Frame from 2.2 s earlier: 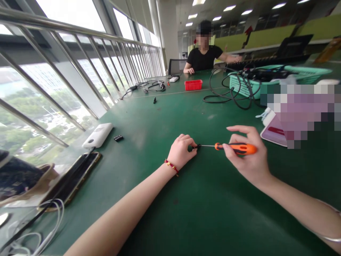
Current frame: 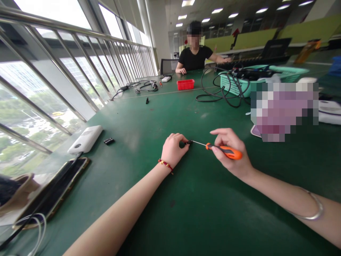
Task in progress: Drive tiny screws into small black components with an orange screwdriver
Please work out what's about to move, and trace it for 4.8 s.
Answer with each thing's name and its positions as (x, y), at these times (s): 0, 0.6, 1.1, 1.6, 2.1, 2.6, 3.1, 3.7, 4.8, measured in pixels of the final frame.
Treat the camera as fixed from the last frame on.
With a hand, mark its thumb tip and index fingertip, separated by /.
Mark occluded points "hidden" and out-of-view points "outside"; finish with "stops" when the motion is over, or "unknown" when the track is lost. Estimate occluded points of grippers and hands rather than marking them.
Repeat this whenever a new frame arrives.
orange and black screwdriver: (222, 150) (212, 143) (211, 145) (211, 145) (210, 147) (208, 147) (208, 148) (208, 148) (220, 139)
small black plastic component: (186, 144) (187, 142) (187, 143) (182, 144) (127, 149) (122, 150) (124, 149) (124, 150) (190, 146)
left hand: (187, 145)/(187, 145) (187, 144)/(186, 143) (187, 144)/(187, 143) (181, 147)/(182, 146) (128, 152)/(127, 152) (121, 152)/(118, 151) (123, 152)/(121, 151) (124, 152)/(121, 151) (191, 148)/(193, 146)
right hand: (213, 147)/(212, 138) (205, 147)/(203, 145) (205, 149)/(202, 146) (205, 149)/(202, 147) (204, 151)/(201, 149) (204, 153)/(201, 150) (203, 153)/(201, 151) (204, 154)/(200, 151) (214, 142)/(213, 135)

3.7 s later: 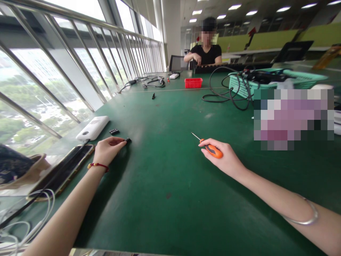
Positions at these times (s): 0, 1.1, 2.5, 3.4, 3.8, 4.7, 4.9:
orange and black screwdriver: (208, 147) (222, 139) (229, 145) (231, 146) (228, 144) (223, 136) (224, 148)
small black plastic component: (127, 141) (191, 144) (192, 145) (191, 144) (190, 144) stops
left hand: (127, 143)/(124, 142) (192, 145)/(194, 144) (191, 147)/(195, 146) (191, 147)/(196, 146) (190, 147)/(194, 145) (188, 145)/(192, 145) (188, 145)/(191, 144)
right hand: (204, 152)/(201, 149) (215, 142)/(215, 134) (215, 143)/(218, 142) (217, 139)/(221, 133) (217, 141)/(228, 124) (216, 142)/(224, 126) (211, 144)/(220, 126)

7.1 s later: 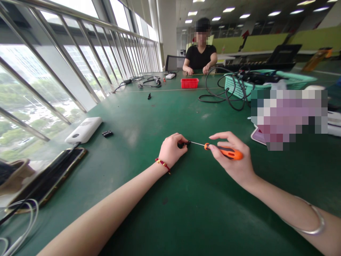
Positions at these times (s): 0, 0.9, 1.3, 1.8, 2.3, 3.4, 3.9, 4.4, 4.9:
orange and black screwdriver: (221, 150) (224, 149) (223, 151) (223, 151) (221, 151) hidden hidden (246, 144) (221, 156)
right hand: (210, 147)/(212, 142) (214, 143)/(215, 140) (211, 147)/(217, 136) (213, 146)/(222, 129) (212, 148)/(220, 132) unknown

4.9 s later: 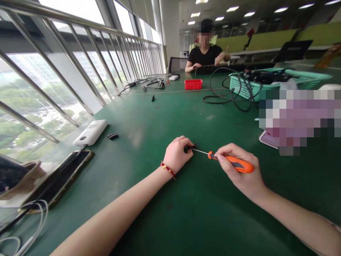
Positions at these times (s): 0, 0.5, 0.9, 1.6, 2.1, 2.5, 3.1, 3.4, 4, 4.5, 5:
orange and black screwdriver: (228, 161) (228, 160) (228, 160) (226, 160) (226, 157) (223, 158) (222, 166) (221, 155) (224, 162) (223, 164) (222, 164)
right hand: (219, 156)/(220, 161) (218, 157)/(219, 161) (218, 156)/(219, 161) (216, 160)/(222, 141) (216, 159)/(227, 134) (214, 164)/(222, 140) (213, 166)/(218, 142) (214, 163)/(223, 140) (212, 161)/(216, 145) (211, 165)/(212, 151) (214, 164)/(214, 151)

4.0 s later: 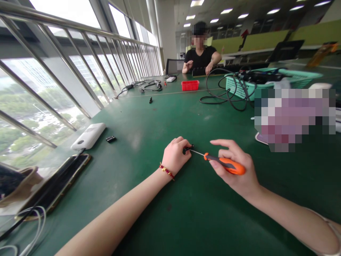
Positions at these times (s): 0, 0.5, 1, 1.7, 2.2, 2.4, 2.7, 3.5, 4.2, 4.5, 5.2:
orange and black screwdriver: (222, 162) (220, 164) (220, 164) (219, 165) (218, 164) (227, 160) (214, 146) (211, 147) (210, 150) (211, 150) (221, 139)
small black plastic component: (189, 148) (189, 148) (189, 148) (189, 148) (188, 147) (188, 147) (188, 148) (192, 146) (200, 153) (199, 150) (193, 147)
left hand: (187, 152)/(191, 150) (187, 152)/(191, 150) (187, 152)/(191, 150) (187, 152)/(191, 150) (187, 151)/(191, 150) (187, 150)/(191, 149) (188, 150)/(191, 148) (192, 148)/(193, 147) (200, 155)/(200, 154) (201, 153)/(200, 152) (194, 150)/(194, 149)
right hand: (210, 161)/(213, 146) (209, 165)/(209, 152) (211, 164)/(211, 151) (210, 165)/(218, 139) (209, 164)/(208, 150) (216, 159)/(214, 150) (211, 151)/(208, 143) (208, 153)/(205, 148) (207, 157)/(203, 153) (208, 154)/(203, 151) (218, 145)/(212, 141)

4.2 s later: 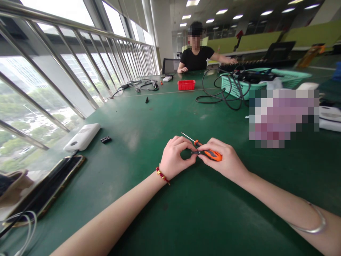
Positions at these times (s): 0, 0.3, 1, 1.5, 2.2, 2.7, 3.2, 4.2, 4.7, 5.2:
orange and black screwdriver: (205, 149) (206, 149) (216, 138) (215, 138) (213, 140) (212, 141) (211, 142) (215, 141) (238, 140) (230, 142)
small black plastic component: (195, 152) (194, 149) (189, 147) (187, 147) (141, 150) (120, 154) (120, 153) (181, 152) (189, 153) (189, 152)
left hand: (195, 154)/(196, 153) (196, 152)/(196, 151) (190, 149)/(189, 148) (188, 153)/(189, 152) (143, 153)/(141, 152) (119, 156)/(116, 154) (121, 155)/(117, 154) (181, 155)/(180, 154) (189, 155)/(192, 154) (190, 155)/(192, 154)
right hand: (202, 156)/(198, 152) (203, 153)/(198, 150) (213, 144)/(207, 140) (217, 138)/(208, 138) (214, 142)/(205, 141) (212, 143)/(204, 142) (212, 143)/(204, 143) (211, 145)/(209, 140) (230, 137)/(231, 140) (222, 141)/(224, 141)

